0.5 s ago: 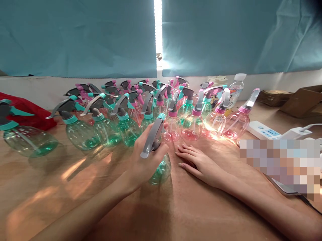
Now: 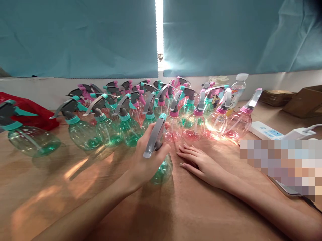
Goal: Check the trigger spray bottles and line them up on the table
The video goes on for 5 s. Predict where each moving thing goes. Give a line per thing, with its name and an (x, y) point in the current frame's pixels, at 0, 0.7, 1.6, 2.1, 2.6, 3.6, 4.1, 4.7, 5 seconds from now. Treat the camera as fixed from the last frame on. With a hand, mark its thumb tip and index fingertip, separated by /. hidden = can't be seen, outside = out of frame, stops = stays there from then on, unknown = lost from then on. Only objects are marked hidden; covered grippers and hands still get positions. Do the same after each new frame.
green spray bottle with grey trigger head: (159, 157) (158, 159) (159, 158) (159, 158) (159, 158) (157, 154) (107, 167) (43, 161) (56, 148)
green spray bottle with grey trigger head: (82, 129) (82, 129) (82, 129) (82, 129) (82, 129) (82, 129) (82, 129) (82, 129) (83, 136)
left hand: (163, 144)/(169, 128) (163, 144)/(166, 142) (164, 144)/(171, 129) (165, 144)/(170, 131) (166, 143)/(170, 130) (168, 159)/(156, 140) (108, 176)/(105, 159) (38, 162)/(34, 153) (51, 150)/(43, 139)

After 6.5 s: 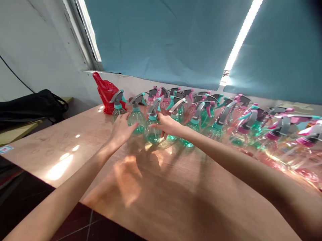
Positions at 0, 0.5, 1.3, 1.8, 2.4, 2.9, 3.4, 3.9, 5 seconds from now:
green spray bottle with grey trigger head: (153, 125) (197, 163) (261, 179) (247, 169) (237, 159) (236, 160) stops
left hand: (138, 123)/(131, 113) (212, 162)/(195, 131) (280, 164)/(288, 154) (266, 155)/(273, 145) (251, 148)/(257, 141) (250, 149)/(255, 150) unknown
right hand: (146, 127)/(152, 118) (201, 172)/(199, 163) (283, 190)/(270, 181) (240, 174)/(233, 168) (233, 174)/(225, 162) stops

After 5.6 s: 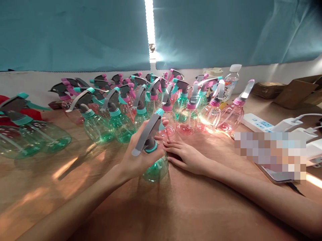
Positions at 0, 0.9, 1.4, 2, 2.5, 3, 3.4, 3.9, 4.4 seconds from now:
left hand: (163, 144)/(165, 122) (159, 144)/(164, 124) (156, 143)/(156, 135) (157, 144)/(157, 123) (158, 143)/(158, 122) (157, 143)/(158, 119) (158, 144)/(158, 118) (158, 142)/(160, 126) (158, 143)/(160, 123)

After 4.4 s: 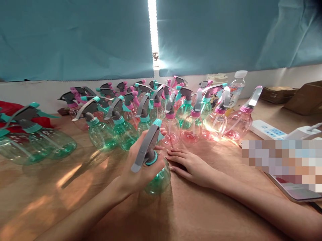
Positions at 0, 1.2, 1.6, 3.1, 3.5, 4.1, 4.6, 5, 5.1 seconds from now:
left hand: (163, 154)/(165, 132) (163, 157)/(166, 136) (163, 156)/(166, 135) (165, 153)/(168, 132) (164, 154)/(166, 135) (160, 157)/(157, 152) (162, 156)/(166, 134) stops

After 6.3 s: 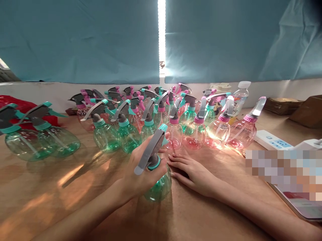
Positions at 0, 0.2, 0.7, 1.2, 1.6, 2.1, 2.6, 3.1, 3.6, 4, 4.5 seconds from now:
green spray bottle with grey trigger head: (156, 168) (157, 168) (156, 169) (156, 169) (156, 169) (156, 169) (156, 168) (151, 173) (118, 185) (58, 175) (71, 149)
left hand: (163, 158)/(169, 135) (163, 158)/(169, 134) (165, 159)/(172, 137) (163, 160)/(166, 148) (162, 159)/(164, 152) (164, 158)/(169, 135) (167, 156)/(165, 135) (164, 167)/(156, 145) (125, 192)/(121, 171) (67, 173)/(57, 163) (81, 146)/(66, 144)
right hand: (173, 176)/(165, 165) (173, 176)/(165, 165) (172, 176)/(166, 164) (172, 176)/(166, 165) (172, 176)/(166, 165) (172, 176)/(165, 165) (172, 175)/(165, 165) (171, 180)/(165, 169) (147, 209)/(135, 180) (108, 152)/(110, 138) (95, 144)/(109, 125)

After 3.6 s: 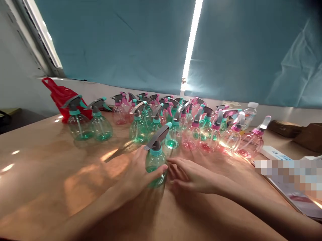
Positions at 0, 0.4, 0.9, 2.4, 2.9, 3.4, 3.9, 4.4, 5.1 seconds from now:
green spray bottle with grey trigger head: (156, 160) (111, 147) (115, 132) (120, 123) stops
green spray bottle with grey trigger head and pale collar: (138, 125) (138, 125) (138, 127) (138, 129) (155, 159) (212, 167) (201, 160) (196, 151) (196, 153)
left hand: (164, 164)/(157, 151) (119, 146)/(111, 138) (124, 131)/(111, 128) (121, 138)/(109, 130) (164, 159)/(157, 139) (234, 152)/(222, 139) (210, 144)/(211, 134) (205, 142)/(207, 131) (201, 146)/(207, 141)
right hand: (175, 184)/(164, 162) (144, 138)/(145, 128) (132, 131)/(141, 119) (132, 131)/(139, 127) (152, 171)/(153, 157) (213, 179)/(208, 166) (207, 160)/(201, 159) (197, 160)/(190, 156) (196, 160)/(189, 156)

